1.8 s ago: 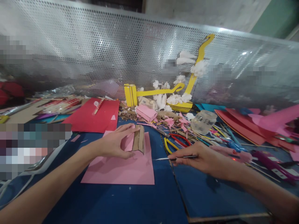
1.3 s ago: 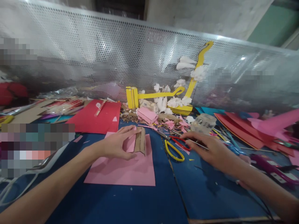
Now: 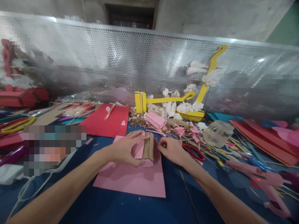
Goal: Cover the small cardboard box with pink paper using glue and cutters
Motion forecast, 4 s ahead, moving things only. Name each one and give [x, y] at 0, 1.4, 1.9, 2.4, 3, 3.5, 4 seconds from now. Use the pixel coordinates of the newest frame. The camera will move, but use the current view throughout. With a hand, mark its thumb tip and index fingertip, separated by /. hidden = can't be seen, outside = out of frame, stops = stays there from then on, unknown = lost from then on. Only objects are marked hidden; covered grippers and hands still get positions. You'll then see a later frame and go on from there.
small cardboard box partly covered in pink paper: [144, 149] [144, 148] [145, 147] [134, 136] [127, 132] stops
slim metal craft knife: hidden hidden hidden hidden [190, 140] [177, 127] [183, 139]
left hand: [144, 166]/[149, 135] [143, 165]/[149, 135] [144, 165]/[149, 135] [137, 151]/[137, 126] [151, 164]/[156, 161] [154, 153]/[157, 151] [151, 151]/[153, 150]
right hand: [160, 145]/[159, 150] [164, 138]/[160, 141] [195, 163]/[174, 153] [186, 147]/[185, 150] [189, 135]/[183, 136] [176, 123]/[175, 130] [171, 130]/[179, 137]

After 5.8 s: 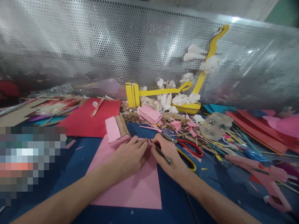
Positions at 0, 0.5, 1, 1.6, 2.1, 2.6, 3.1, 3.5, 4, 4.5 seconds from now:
slim metal craft knife: [162, 154] [161, 155] [163, 155] [164, 156] [165, 156] [166, 158] [167, 163] [168, 170] [171, 181] [176, 202]
left hand: [143, 154]/[148, 148] [144, 154]/[148, 147] [144, 154]/[147, 148] [143, 154]/[148, 147] [143, 155]/[147, 148] [143, 154]/[148, 147] [143, 155]/[147, 150] [143, 155]/[148, 150] [145, 156]/[151, 153] [143, 155]/[151, 148]
right hand: [152, 144]/[156, 150] [152, 144]/[157, 150] [153, 146]/[159, 152] [154, 146]/[159, 152] [155, 146]/[158, 152] [156, 149]/[159, 152] [156, 153]/[158, 158] [157, 159]/[159, 164] [159, 167]/[160, 173] [160, 181]/[164, 190]

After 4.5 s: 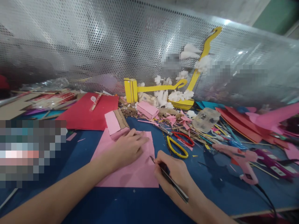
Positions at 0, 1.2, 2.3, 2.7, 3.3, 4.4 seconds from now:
slim metal craft knife: [171, 180] [180, 174] [189, 149] [158, 141] [160, 145] [161, 147]
left hand: [142, 146]/[149, 140] [153, 166]/[149, 139] [151, 164]/[149, 140] [152, 165]/[145, 135] stops
right hand: [158, 166]/[161, 172] [164, 169]/[162, 175] [171, 151]/[166, 149] [147, 144]/[144, 133] [149, 158]/[146, 134] [152, 148]/[150, 148]

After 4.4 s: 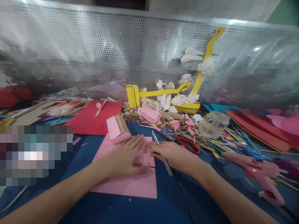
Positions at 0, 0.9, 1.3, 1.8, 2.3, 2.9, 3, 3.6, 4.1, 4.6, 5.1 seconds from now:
slim metal craft knife: [162, 154] [161, 154] [164, 154] [169, 146] [172, 140] [168, 141] [166, 140] [164, 142] [158, 142] [161, 142] [165, 143]
narrow pink paper strip: [151, 157] [152, 159] [153, 153] [154, 144] [157, 137] [153, 147] [153, 147] [152, 146] [150, 145] [153, 152] [154, 153]
left hand: [150, 172]/[147, 140] [155, 170]/[148, 161] [152, 158]/[148, 159] [144, 156]/[150, 147] [147, 157]/[149, 147] [142, 147]/[148, 136] [143, 145]/[148, 134] [149, 140]/[148, 136] [143, 140]/[144, 140] [150, 138]/[148, 145] [150, 138]/[147, 143]
right hand: [152, 154]/[151, 154] [153, 154]/[149, 153] [156, 154]/[149, 153] [156, 143]/[156, 146] [162, 135]/[162, 139] [157, 135]/[155, 138] [156, 136]/[153, 137] [156, 139]/[151, 136] [151, 139]/[146, 132] [150, 138]/[153, 142] [153, 137]/[154, 141]

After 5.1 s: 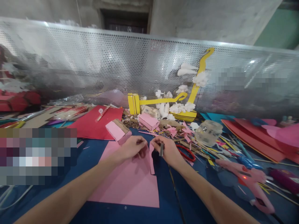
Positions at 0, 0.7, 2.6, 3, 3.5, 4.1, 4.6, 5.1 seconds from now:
small cardboard box partly covered in pink paper: [119, 132] [119, 132] hidden [128, 133] [140, 142] [145, 145] [146, 152] [146, 153]
slim metal craft knife: [162, 149] [172, 145] [155, 165] stops
narrow pink paper strip: [152, 159] [152, 139] [150, 145] [148, 149] [146, 149] [150, 158] [152, 156] [154, 158]
left hand: [148, 144]/[145, 148] [156, 144]/[150, 150] unknown
right hand: [151, 143]/[152, 147] [158, 138]/[155, 135] [150, 145]/[150, 146] [146, 147]/[151, 155] [144, 149]/[151, 156] [151, 143]/[152, 131] [153, 139]/[152, 133] [152, 140]/[152, 134]

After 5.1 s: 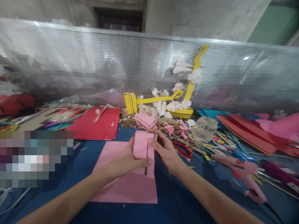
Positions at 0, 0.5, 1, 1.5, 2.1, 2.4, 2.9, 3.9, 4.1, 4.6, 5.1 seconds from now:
small cardboard box partly covered in pink paper: [143, 151] [143, 151] [142, 149] [138, 143] [138, 143] [138, 144] [138, 144] [141, 148] [139, 144] [141, 147] [142, 149]
narrow pink paper strip: [151, 156] [151, 155] [150, 152] [146, 145] [156, 129] [150, 139] [148, 149] [152, 147] [149, 142] [149, 150] [149, 151]
left hand: [153, 160]/[146, 141] [152, 159]/[146, 140] [151, 154]/[145, 139] [150, 148]/[138, 134] [139, 136]/[137, 131] [140, 138]/[139, 133] [141, 138]/[139, 133] [151, 162]/[145, 138] [150, 156]/[141, 135] [152, 155]/[145, 137] [152, 158]/[145, 137]
right hand: [149, 138]/[149, 132] [151, 136]/[150, 132] [150, 138]/[152, 129] [147, 141]/[151, 147] [159, 134]/[157, 135] [152, 139]/[152, 142] [149, 142]/[151, 139] [149, 141]/[152, 129] [152, 138]/[155, 136] [152, 138]/[155, 143] [150, 141]/[152, 128]

